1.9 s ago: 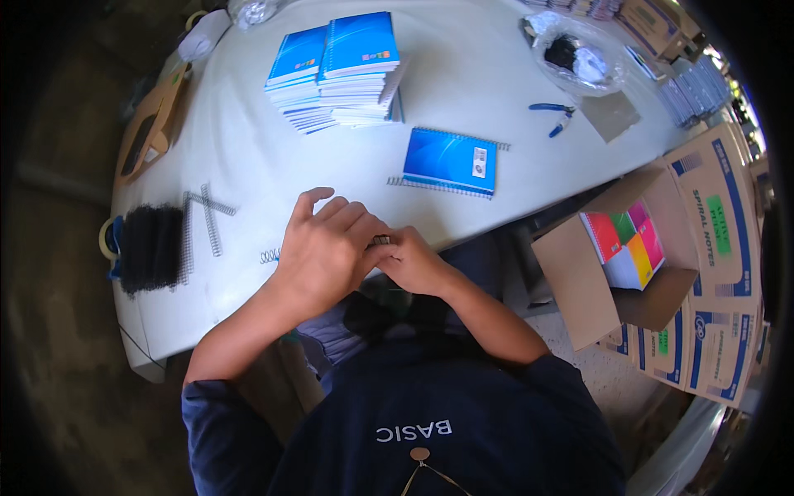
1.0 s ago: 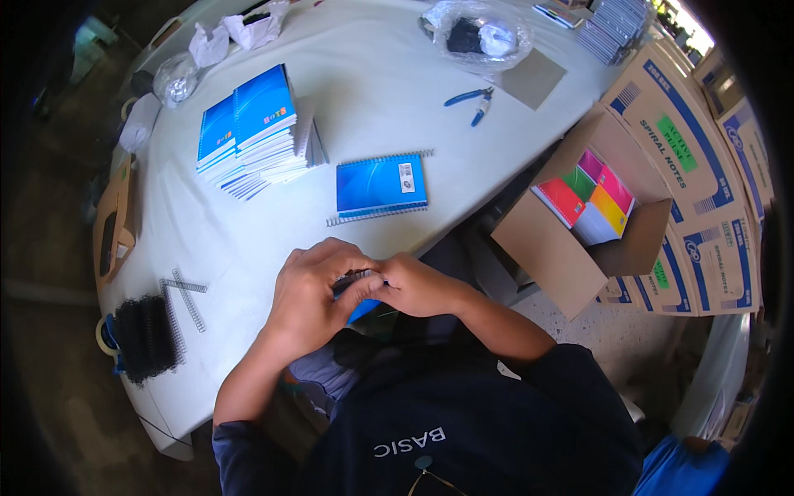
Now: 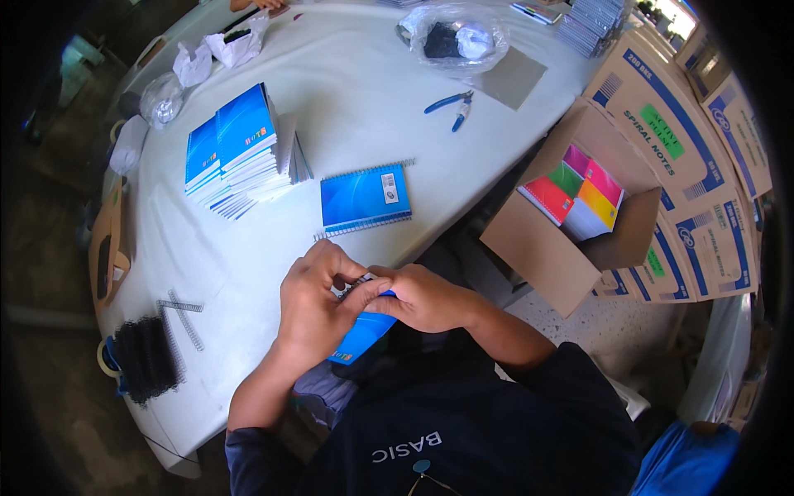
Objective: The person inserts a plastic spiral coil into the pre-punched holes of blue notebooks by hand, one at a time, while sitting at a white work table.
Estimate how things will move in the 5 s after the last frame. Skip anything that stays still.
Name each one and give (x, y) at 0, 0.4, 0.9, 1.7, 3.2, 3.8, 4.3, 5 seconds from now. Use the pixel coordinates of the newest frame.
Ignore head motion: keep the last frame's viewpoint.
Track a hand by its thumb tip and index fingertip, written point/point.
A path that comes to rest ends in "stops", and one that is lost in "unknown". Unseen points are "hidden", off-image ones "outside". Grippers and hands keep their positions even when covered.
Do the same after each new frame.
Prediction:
blue notebook: (361, 325) (360, 190) (368, 198) stops
blue notebook: (244, 122) (244, 122) (244, 122) (316, 278) (313, 276) (303, 333) (314, 344) (307, 330)
black spiral coil: (350, 284) (360, 166) (367, 172) stops
black spiral coil: (180, 305) (180, 305) (180, 305) (178, 303) (250, 300) (251, 358) (267, 347) (263, 326)
left hand: (375, 283)/(359, 276) (349, 233)/(333, 210) (325, 219)/(306, 191) (182, 301)/(175, 311) (261, 303)/(253, 287) (346, 388)/(290, 352) (322, 364)/(251, 325) (367, 396)/(325, 351)
right hand: (367, 310)/(354, 283) (412, 211)/(394, 194) (404, 214)/(416, 178) (314, 282)/(304, 271) (319, 284)/(299, 271) (314, 330)/(284, 329) (310, 340)/(290, 337) (304, 333)/(277, 310)

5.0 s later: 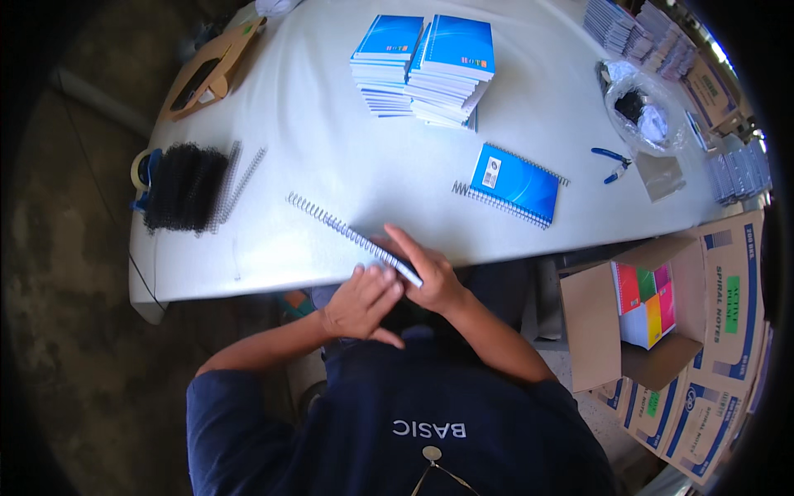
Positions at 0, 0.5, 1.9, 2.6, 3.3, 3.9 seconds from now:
blue notebook: (382, 258) (378, 254) (518, 180) stops
blue notebook: (460, 43) (460, 43) (460, 43) (411, 217) (407, 214) (403, 220)
black spiral coil: (344, 228) (342, 224) (503, 205) stops
black spiral coil: (243, 184) (243, 184) (243, 184) (245, 172) (315, 213) (344, 194)
left hand: (394, 352)/(395, 289) (423, 303)/(401, 224) (508, 148)/(523, 112) (256, 161)/(247, 156) (341, 186)/(338, 207) (376, 211)/(355, 144)
right hand: (388, 260)/(385, 222) (387, 261)/(396, 202) (585, 224)/(595, 204) (435, 220)/(426, 199) (427, 224)/(413, 203) (417, 232)/(409, 205)

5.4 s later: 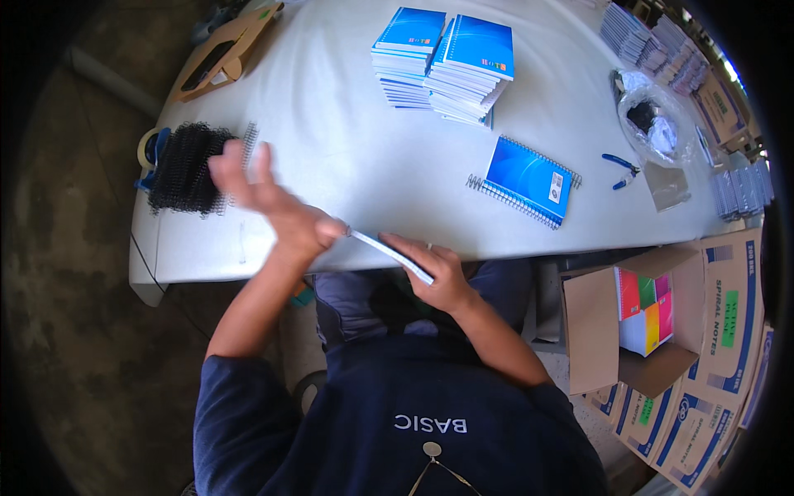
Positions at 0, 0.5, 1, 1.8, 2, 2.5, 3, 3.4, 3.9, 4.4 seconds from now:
blue notebook: (391, 254) (393, 256) (401, 234) (396, 249) (391, 234) (413, 238) (529, 199) (539, 180) (527, 178) (530, 179)
black spiral coil: (335, 228) (337, 228) (354, 214) (373, 235) (381, 222) (388, 216) (524, 190) (543, 156) (534, 157) (541, 159)
left hand: (380, 242)/(334, 181) (398, 333)/(381, 265) (423, 307)/(408, 219) (430, 295)/(406, 217) (418, 335)/(417, 265) (434, 247)/(442, 234) (474, 193)/(488, 165) (498, 204)/(495, 157) (492, 197)/(483, 166) (473, 185)/(475, 158)
right hand: (401, 255)/(389, 234) (406, 261)/(389, 233) (414, 254)/(402, 227) (396, 261)/(402, 199) (401, 249)/(431, 177) (409, 241)/(435, 174) (534, 221)/(556, 190) (531, 226)/(583, 166) (522, 223)/(545, 167) (513, 222)/(571, 186)

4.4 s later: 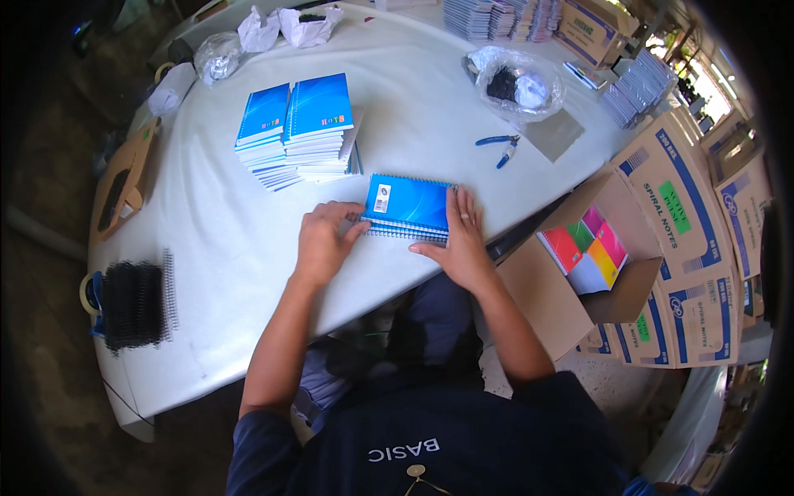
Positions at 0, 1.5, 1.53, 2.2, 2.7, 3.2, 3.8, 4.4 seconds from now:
blue notebook: (319, 105) (351, 292) (337, 290) (320, 267) (321, 269) (320, 273) (316, 296) (316, 317)
black spiral coil: hidden hidden hidden (249, 299) (260, 313) (240, 301) (246, 287) (259, 310)
left hand: (364, 231)/(355, 207) (294, 299)/(303, 280) (267, 286)/(268, 263) (250, 276)/(263, 287) (287, 291)/(275, 274) (249, 260)/(255, 274) (324, 345)/(276, 294) (338, 364)/(286, 319)
right hand: (414, 246)/(452, 189) (376, 252)/(345, 248) (371, 256)/(344, 247) (333, 272)/(316, 255) (332, 275)/(313, 257) (332, 276)/(312, 261) (330, 297)/(311, 280) (333, 324)/(314, 312)

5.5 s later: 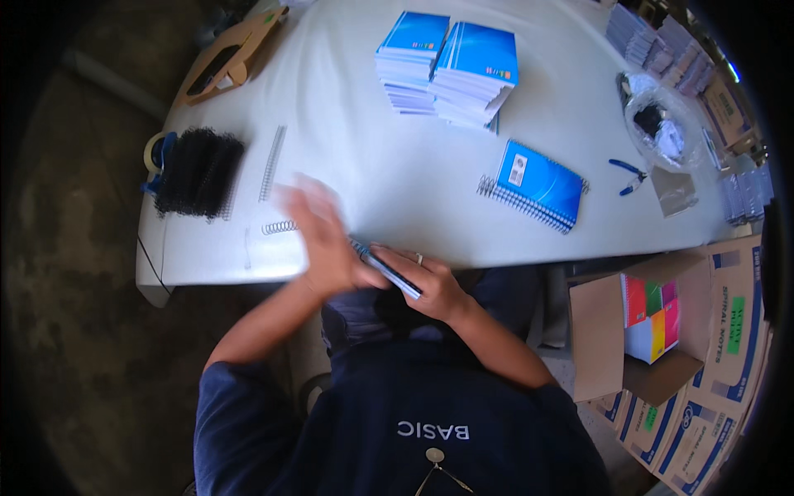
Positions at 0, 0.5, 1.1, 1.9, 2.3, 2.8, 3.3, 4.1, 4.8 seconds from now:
blue notebook: (387, 268) (392, 263) (410, 225) (385, 250) (377, 244) (399, 248) (393, 240) (542, 179) (542, 179)
blue notebook: (480, 52) (480, 52) (480, 52) (480, 52) (480, 52) (480, 52) (480, 52) (480, 52) (435, 207)
black spiral coil: (325, 232) (342, 230) (356, 202) (350, 228) (359, 222) (370, 228) (370, 230) (528, 205) (528, 205)
left hand: (395, 295)/(356, 224) (401, 241)/(351, 167) (414, 182)/(377, 197) (403, 346)/(401, 278) (421, 284)/(358, 196) (415, 260)/(428, 234) (410, 245)/(418, 227) (490, 89)/(493, 50) (395, 217)/(407, 188)
right hand: (398, 271)/(382, 245) (404, 269)/(386, 245) (417, 220)/(409, 206) (403, 258)/(379, 226) (397, 259)/(380, 226) (397, 251)/(393, 235) (397, 246)/(392, 231) (594, 227)/(617, 211) (444, 215)/(438, 192)

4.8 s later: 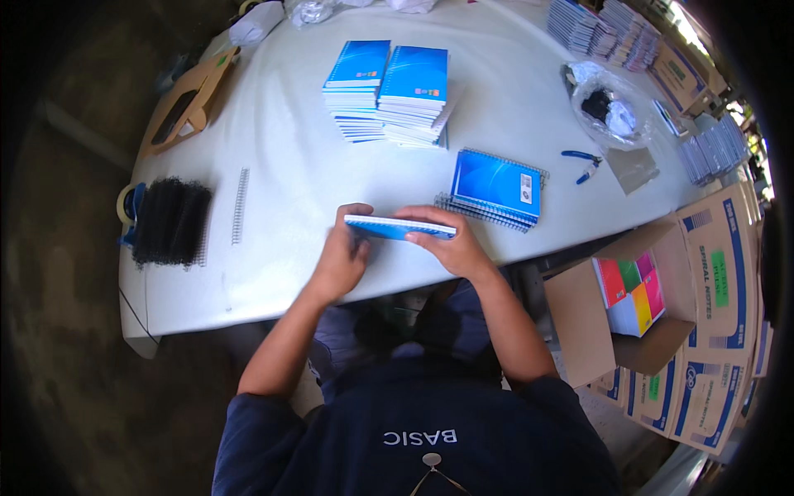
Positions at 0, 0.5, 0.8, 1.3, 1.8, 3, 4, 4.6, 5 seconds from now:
blue notebook: (399, 228) (408, 220) (407, 219) (406, 219) (401, 228) (368, 297) (354, 293) (341, 261) (352, 265)
black spiral coil: (239, 206) (332, 196) (342, 197) (324, 215) (334, 208) (291, 277) (305, 276) (340, 249) (338, 259)
left hand: (362, 243)/(370, 215) (354, 227)/(343, 198) (335, 207)/(333, 197) (340, 199)/(339, 219) (346, 237)/(354, 195) (367, 355)/(335, 293) (381, 339)/(352, 277) (392, 308)/(381, 264) (384, 274)/(391, 257)
right hand: (408, 235)/(399, 214) (419, 225)/(415, 207) (419, 228)/(414, 206) (416, 228)/(410, 204) (414, 235)/(405, 216) (371, 295)/(351, 279) (364, 300)/(357, 253) (362, 270)/(380, 204) (370, 270)/(377, 203)

